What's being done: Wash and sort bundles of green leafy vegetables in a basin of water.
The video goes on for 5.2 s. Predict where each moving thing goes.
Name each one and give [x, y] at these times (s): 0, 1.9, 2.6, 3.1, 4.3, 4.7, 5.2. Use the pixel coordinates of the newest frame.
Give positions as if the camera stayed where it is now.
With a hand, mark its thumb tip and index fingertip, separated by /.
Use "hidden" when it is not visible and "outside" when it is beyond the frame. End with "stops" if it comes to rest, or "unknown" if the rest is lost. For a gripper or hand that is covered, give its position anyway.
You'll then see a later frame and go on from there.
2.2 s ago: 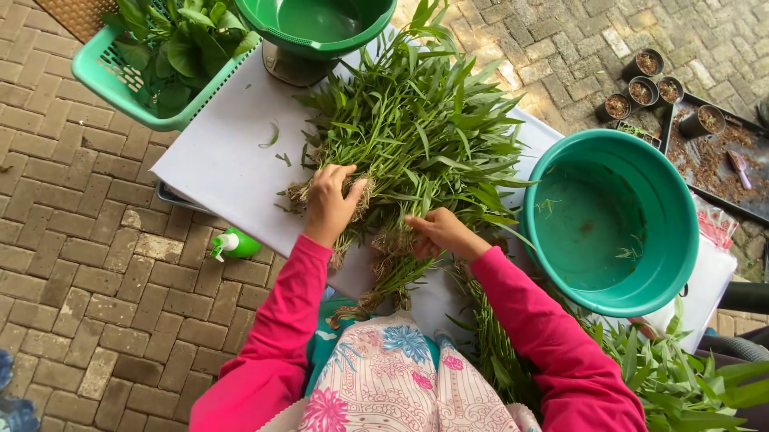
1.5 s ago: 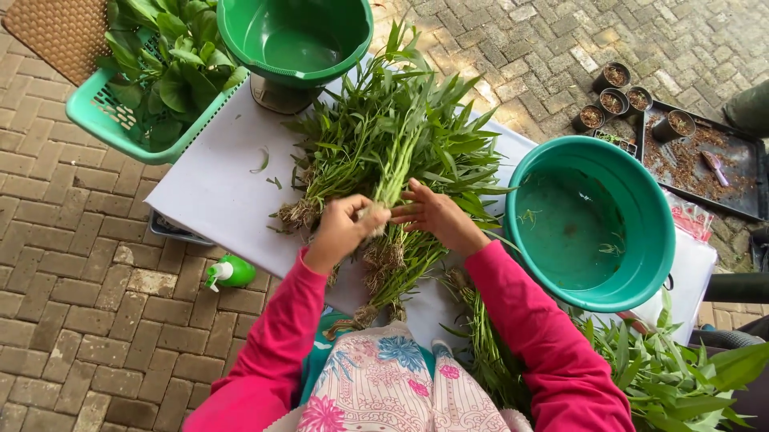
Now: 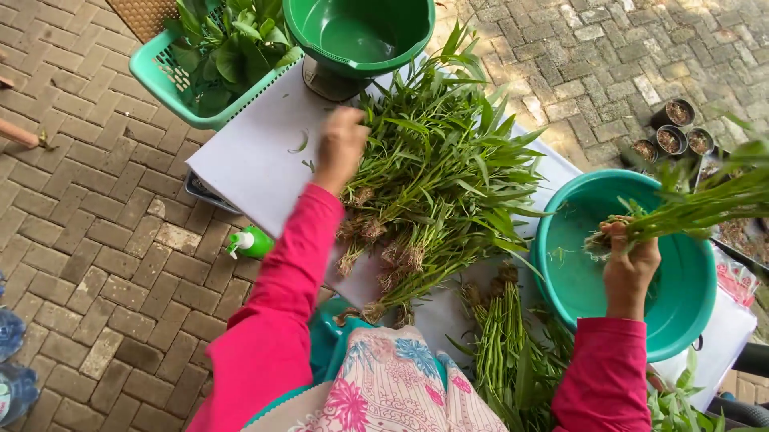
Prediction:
bundle of water spinach with roots: [697, 206] [723, 221] [561, 155] [563, 159] [568, 161] [567, 154] [548, 139]
right hand: [618, 224]/[619, 221] [622, 241]/[628, 238] [549, 228]/[561, 226] [531, 251]/[547, 255] [552, 238]/[550, 243] [545, 241]/[550, 236] [549, 236]/[553, 227]

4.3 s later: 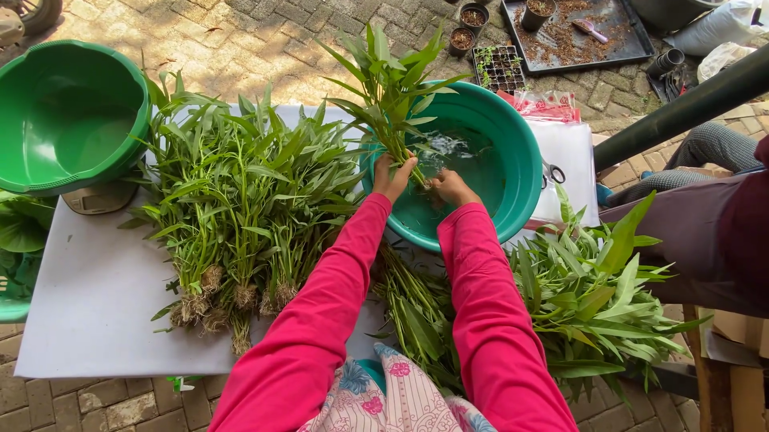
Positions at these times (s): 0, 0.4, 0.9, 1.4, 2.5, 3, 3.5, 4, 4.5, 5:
bundle of water spinach with roots: [388, 110] [381, 106] [357, 104] [364, 102] [379, 98] [370, 106] [361, 103] [378, 101] [391, 99] [381, 101]
right hand: [430, 178]/[434, 182] [424, 187]/[427, 178] [425, 179]/[425, 168] [423, 177]/[423, 171] [417, 192]/[428, 179] [422, 195]/[438, 189] [425, 194]/[441, 186] [424, 158]/[428, 156] [415, 160]/[422, 158] [443, 161]/[448, 165]

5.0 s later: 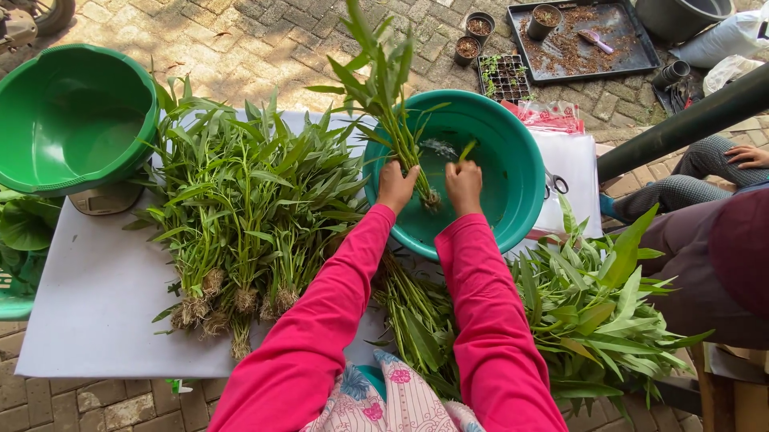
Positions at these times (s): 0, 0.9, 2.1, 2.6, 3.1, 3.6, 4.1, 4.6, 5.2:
bundle of water spinach with roots: [387, 106] [356, 108] [355, 103] [371, 105] [380, 102] [381, 103] [378, 105] [344, 109] [350, 101]
left hand: [420, 168]/[410, 167] [405, 155]/[399, 158] [402, 154]/[396, 156] [405, 158]/[399, 161] [408, 161]/[400, 164] [408, 162]/[401, 164] [407, 161]/[401, 163] [402, 153]/[397, 155] [407, 151]/[402, 148]
right hand: [447, 166]/[453, 170] [443, 193]/[452, 190] [435, 191]/[429, 187] [438, 180]/[438, 171] [429, 181]/[426, 175] [428, 182]/[430, 177] [434, 181]/[441, 183] [417, 190]/[433, 166] [420, 178]/[429, 177]

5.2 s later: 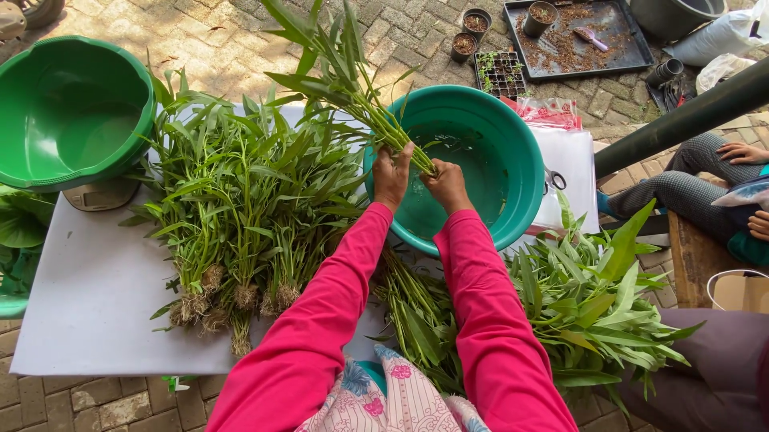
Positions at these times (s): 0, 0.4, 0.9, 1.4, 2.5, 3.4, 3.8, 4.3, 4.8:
bundle of water spinach with roots: [354, 94] [345, 97] [313, 118] [286, 116] [67, 235] [29, 270] stops
bundle of water spinach with roots: hidden hidden hidden hidden [206, 217] [184, 207] [42, 216] [146, 159] [354, 100]
left hand: [410, 145]/[404, 143] [412, 149]/[404, 152] [394, 146]/[389, 148] [366, 147]/[369, 140] [122, 274]/[44, 270] [136, 280]/[158, 261] outside/[27, 332] [92, 384]/[117, 304] [400, 200]/[406, 177]
right hand: [421, 173]/[430, 173] [418, 175]/[430, 172] [446, 176]/[460, 155] [452, 169]/[458, 164] [468, 167]/[474, 159] [467, 172]/[472, 166] [469, 168]/[477, 154] [459, 168]/[464, 165] [454, 162]/[455, 164]

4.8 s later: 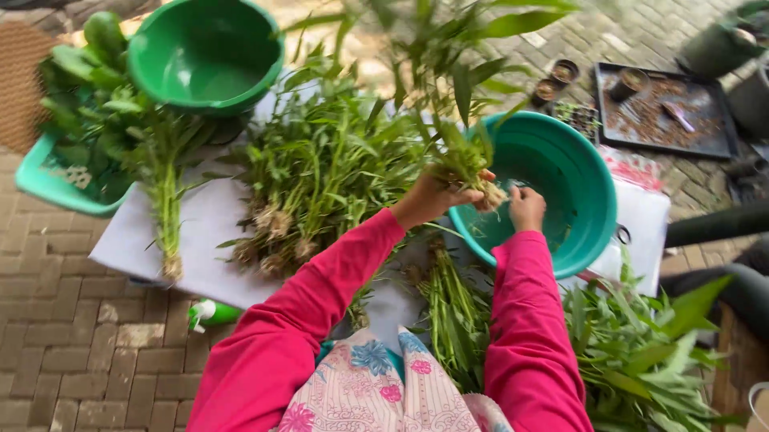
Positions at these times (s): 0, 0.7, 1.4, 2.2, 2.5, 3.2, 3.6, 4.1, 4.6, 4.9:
bundle of water spinach with roots: [451, 102] [438, 124] [446, 120] [428, 118] [436, 118] [423, 122] [430, 116] [438, 116] [449, 122] [445, 124]
left hand: [476, 198]/[487, 178] [459, 181]/[459, 175] [464, 182]/[462, 177] [462, 171]/[459, 168] [464, 171]/[461, 166] [465, 164]/[461, 163] [461, 168]/[456, 166] [462, 173]/[460, 170] [463, 177]/[462, 173] [466, 179]/[465, 174]
right hand: [514, 186]/[513, 188] [475, 192]/[477, 197] [458, 202]/[467, 195] [461, 209]/[479, 191] [458, 203]/[479, 190] [466, 200]/[470, 201] [490, 193]/[501, 197] [466, 200]/[473, 191] [455, 205]/[472, 193] [460, 205]/[474, 196]

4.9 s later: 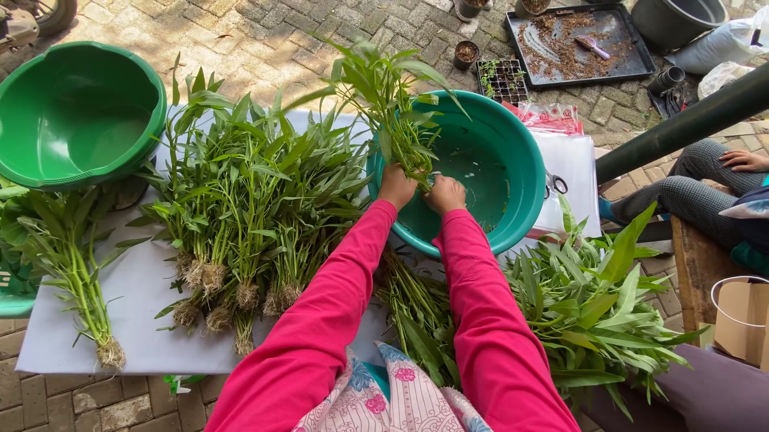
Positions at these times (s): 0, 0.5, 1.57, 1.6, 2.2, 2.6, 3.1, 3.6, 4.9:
bundle of water spinach with roots: [390, 114] [366, 109] [374, 111] [377, 113] [371, 115] [387, 117] [392, 109] [143, 153] [85, 270]
left hand: [422, 168]/[421, 164] [408, 161]/[398, 157] [421, 163]/[415, 157] [422, 164]/[417, 159] [423, 165]/[419, 161] [428, 165]/[426, 161] [431, 166]/[426, 157] [204, 247]/[200, 226] [177, 268]/[169, 266]
right hand: [425, 194]/[437, 180] [449, 185]/[451, 182] [423, 189]/[428, 167] [425, 189]/[428, 171] [429, 173]/[436, 181] [435, 172]/[441, 180] [437, 167]/[444, 169] [446, 180]/[453, 177] [449, 185]/[456, 185]

